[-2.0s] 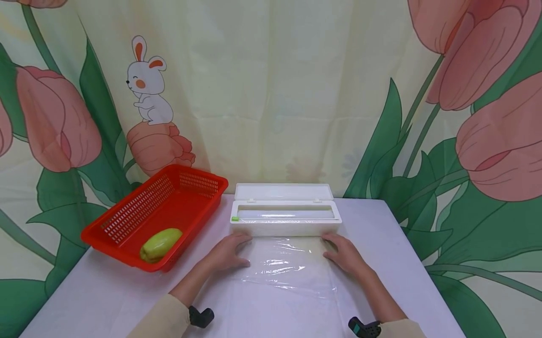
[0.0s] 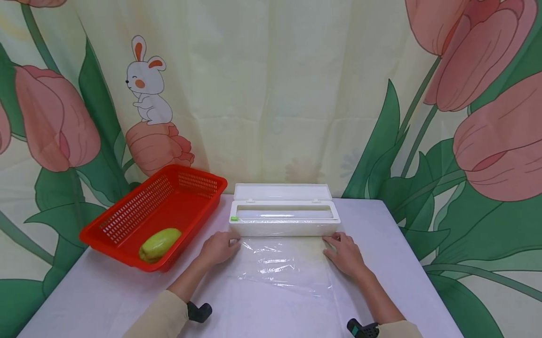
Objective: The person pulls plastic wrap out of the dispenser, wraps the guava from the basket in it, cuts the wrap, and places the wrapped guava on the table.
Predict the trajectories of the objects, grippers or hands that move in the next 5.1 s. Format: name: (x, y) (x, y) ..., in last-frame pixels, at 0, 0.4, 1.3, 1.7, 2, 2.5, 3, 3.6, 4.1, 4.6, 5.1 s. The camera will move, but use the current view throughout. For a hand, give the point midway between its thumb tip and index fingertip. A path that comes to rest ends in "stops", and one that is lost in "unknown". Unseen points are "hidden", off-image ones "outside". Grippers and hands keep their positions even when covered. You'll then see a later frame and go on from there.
left hand: (242, 244) (239, 243) (234, 239) (233, 236) (231, 234) (225, 230) (212, 228) (198, 226) (189, 227) (181, 228) (177, 229)
right hand: (327, 245) (336, 237) (341, 223) (338, 220) (337, 219) stops

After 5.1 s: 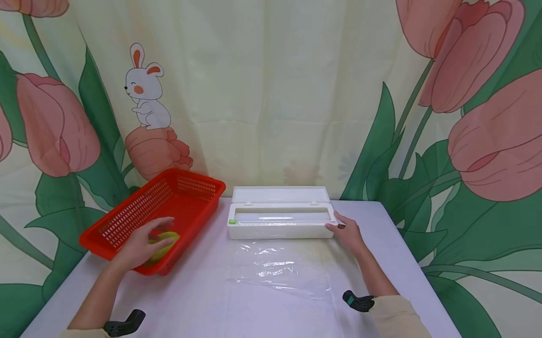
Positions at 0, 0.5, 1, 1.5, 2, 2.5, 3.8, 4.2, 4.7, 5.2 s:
green guava: (162, 244) (162, 244) (161, 244) (161, 242) (161, 242) (158, 236) (167, 235) (175, 237) (192, 237) (208, 239)
left hand: (175, 232) (173, 235) (171, 240) (169, 244) (168, 242) (163, 236) (174, 229) (187, 232) (202, 235) (215, 239)

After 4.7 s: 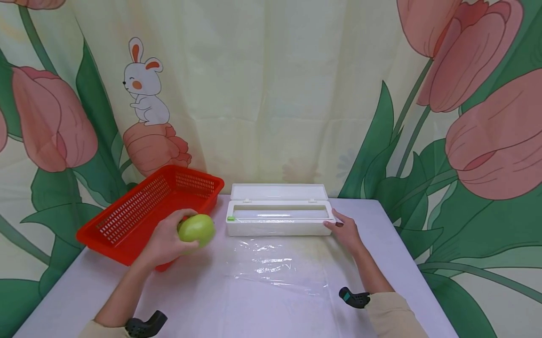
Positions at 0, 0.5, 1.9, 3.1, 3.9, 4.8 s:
green guava: (196, 231) (210, 235) (234, 238) (255, 240) (271, 240) (272, 242)
left hand: (201, 232) (214, 236) (238, 238) (261, 239) (276, 240) (278, 242)

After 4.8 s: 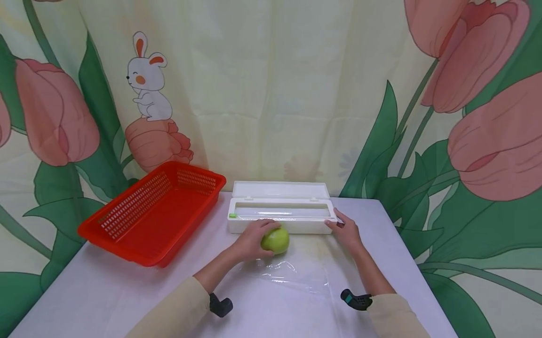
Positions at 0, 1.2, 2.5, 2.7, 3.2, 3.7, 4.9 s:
clear plastic wrap sheet: (283, 262) (283, 262) (283, 262) (281, 264) (281, 262) (282, 251) (283, 242)
left hand: (280, 240) (270, 241) (245, 272) (243, 275) (240, 273) (241, 255) (249, 236)
right hand: (334, 214) (337, 227) (323, 287) (323, 290) (327, 285) (331, 264) (325, 237)

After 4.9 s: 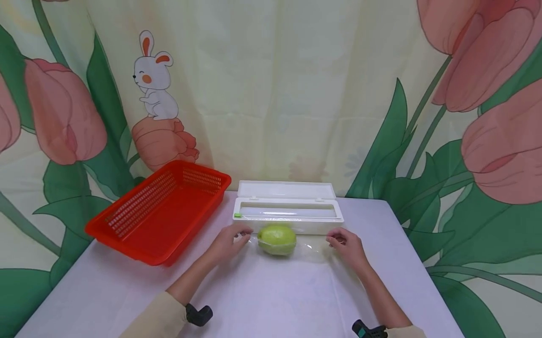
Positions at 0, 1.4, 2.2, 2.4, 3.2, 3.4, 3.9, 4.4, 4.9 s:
left hand: (254, 236) (275, 240) (272, 234) (275, 240) (280, 242) stops
right hand: (330, 238) (288, 240) (284, 237) (284, 236) (288, 231) (286, 235) (287, 242) (288, 237) (289, 234)

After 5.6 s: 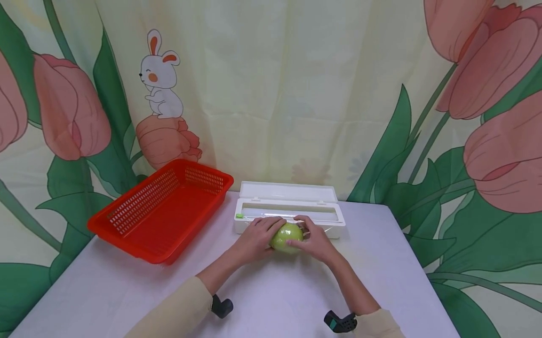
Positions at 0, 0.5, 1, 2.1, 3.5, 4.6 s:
green guava: (286, 238) (285, 232) (286, 228) (286, 209) (284, 204) (286, 199)
clear plastic wrap sheet: (288, 238) (286, 233) (287, 229) (287, 211) (285, 206) (286, 201)
left hand: (284, 237) (284, 232) (282, 228) (279, 213) (277, 204) (279, 199)
right hand: (293, 231) (290, 233) (292, 230) (301, 207) (297, 205) (300, 197)

